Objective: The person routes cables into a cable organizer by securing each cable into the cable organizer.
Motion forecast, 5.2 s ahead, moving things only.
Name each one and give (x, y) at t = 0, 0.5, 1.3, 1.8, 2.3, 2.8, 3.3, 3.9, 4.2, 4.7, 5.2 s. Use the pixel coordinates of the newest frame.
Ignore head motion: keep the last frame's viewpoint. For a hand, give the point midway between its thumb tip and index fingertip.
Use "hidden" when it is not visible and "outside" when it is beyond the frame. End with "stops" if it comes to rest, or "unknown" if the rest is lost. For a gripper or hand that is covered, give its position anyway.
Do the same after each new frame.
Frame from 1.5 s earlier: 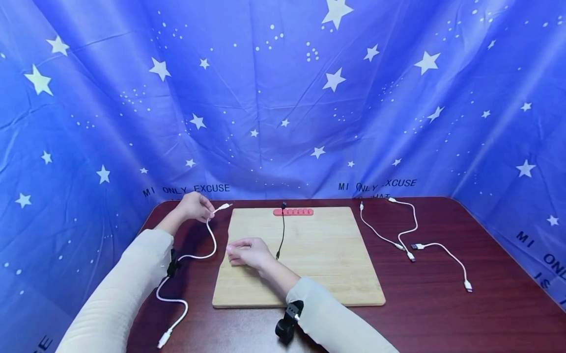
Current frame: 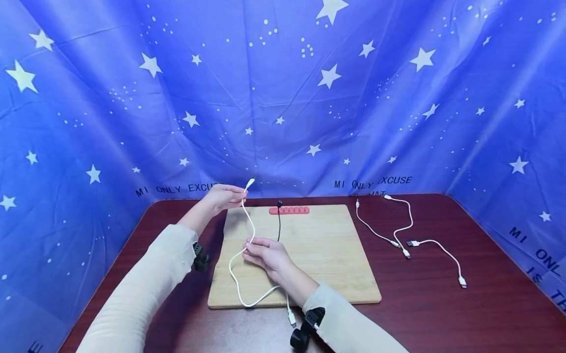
long white USB cable: (237, 255) (244, 262) (261, 268) (270, 270) (275, 274) (277, 276) (275, 280) (279, 276) (284, 275) (290, 271) (290, 269)
left hand: (248, 194) (259, 194) (269, 194) (278, 192) (282, 194) (287, 193) (289, 198) (288, 196) (288, 197) (289, 194) (287, 192)
right hand: (249, 245) (248, 259) (260, 275) (269, 277) (275, 281) (276, 283) (274, 287) (280, 280) (284, 277) (291, 274) (290, 271)

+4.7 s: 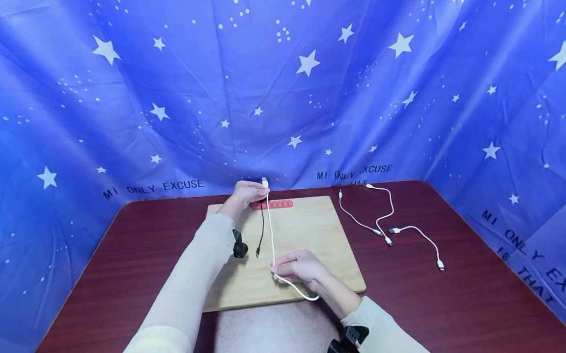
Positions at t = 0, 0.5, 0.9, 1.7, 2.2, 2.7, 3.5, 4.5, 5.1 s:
long white USB cable: (274, 268) (274, 266) (274, 266) (273, 272) (275, 272) (275, 270) (275, 271) (273, 271) (262, 271)
left hand: (271, 189) (269, 187) (269, 188) (271, 194) (271, 196) (273, 196) (270, 197) (264, 193) (262, 196)

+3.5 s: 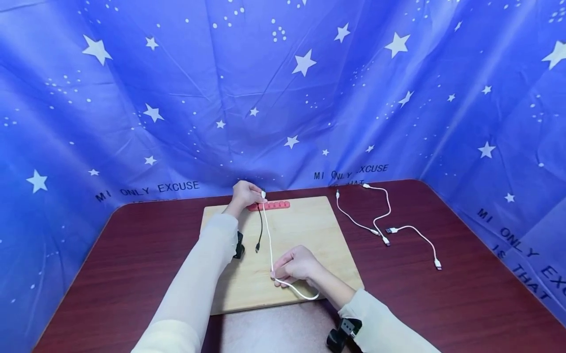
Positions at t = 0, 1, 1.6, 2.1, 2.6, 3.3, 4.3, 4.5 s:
long white USB cable: (272, 273) (270, 273) (259, 273) (258, 265) stops
left hand: (267, 197) (261, 194) (259, 197) (260, 200) (263, 205) (266, 210) (265, 218) (266, 219)
right hand: (274, 278) (274, 278) (265, 281) (273, 267) (293, 249) (316, 227) (331, 212) (334, 210)

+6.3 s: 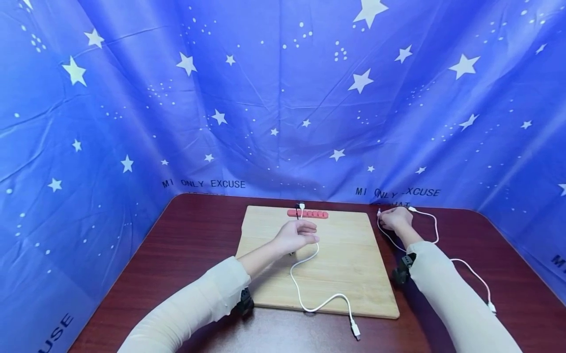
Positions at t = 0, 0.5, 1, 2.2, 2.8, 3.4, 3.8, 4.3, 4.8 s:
short white USB cable: (389, 238) (386, 235) (393, 241) (406, 239) (382, 244) (370, 245) (369, 246) (375, 257) (370, 254)
left hand: (322, 233) (322, 234) (328, 233) (347, 229) (347, 228) (352, 234) (357, 239) (358, 253) (354, 261)
right hand: (385, 217) (388, 221) (388, 219) (372, 216) (359, 215) (350, 209) stops

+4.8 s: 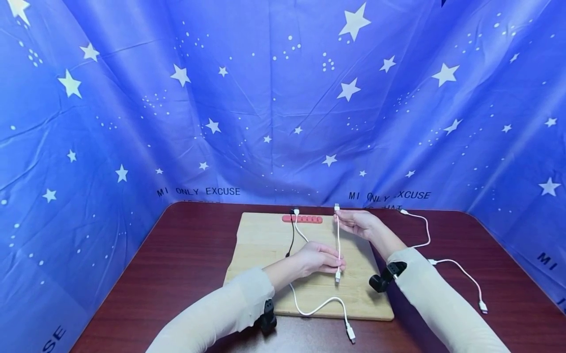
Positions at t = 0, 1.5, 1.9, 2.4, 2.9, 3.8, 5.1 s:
short white USB cable: (339, 243) (320, 240) (319, 239) (318, 238) (316, 237) (309, 236) (304, 234)
left hand: (348, 263) (325, 259) (324, 259) (324, 257) (321, 255) (316, 254) (310, 247)
right hand: (341, 214) (329, 211) (325, 213) (322, 212) (320, 211) (313, 210) (307, 209)

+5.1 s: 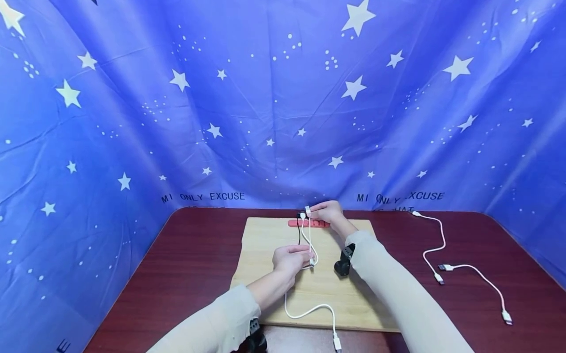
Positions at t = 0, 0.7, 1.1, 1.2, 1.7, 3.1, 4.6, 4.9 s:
left hand: (316, 253) (315, 254) (316, 257) (316, 258) (316, 258) (324, 246) (340, 248) (342, 249)
right hand: (313, 213) (312, 214) (310, 215) (310, 215) (312, 216) (355, 213) (412, 209) (421, 211)

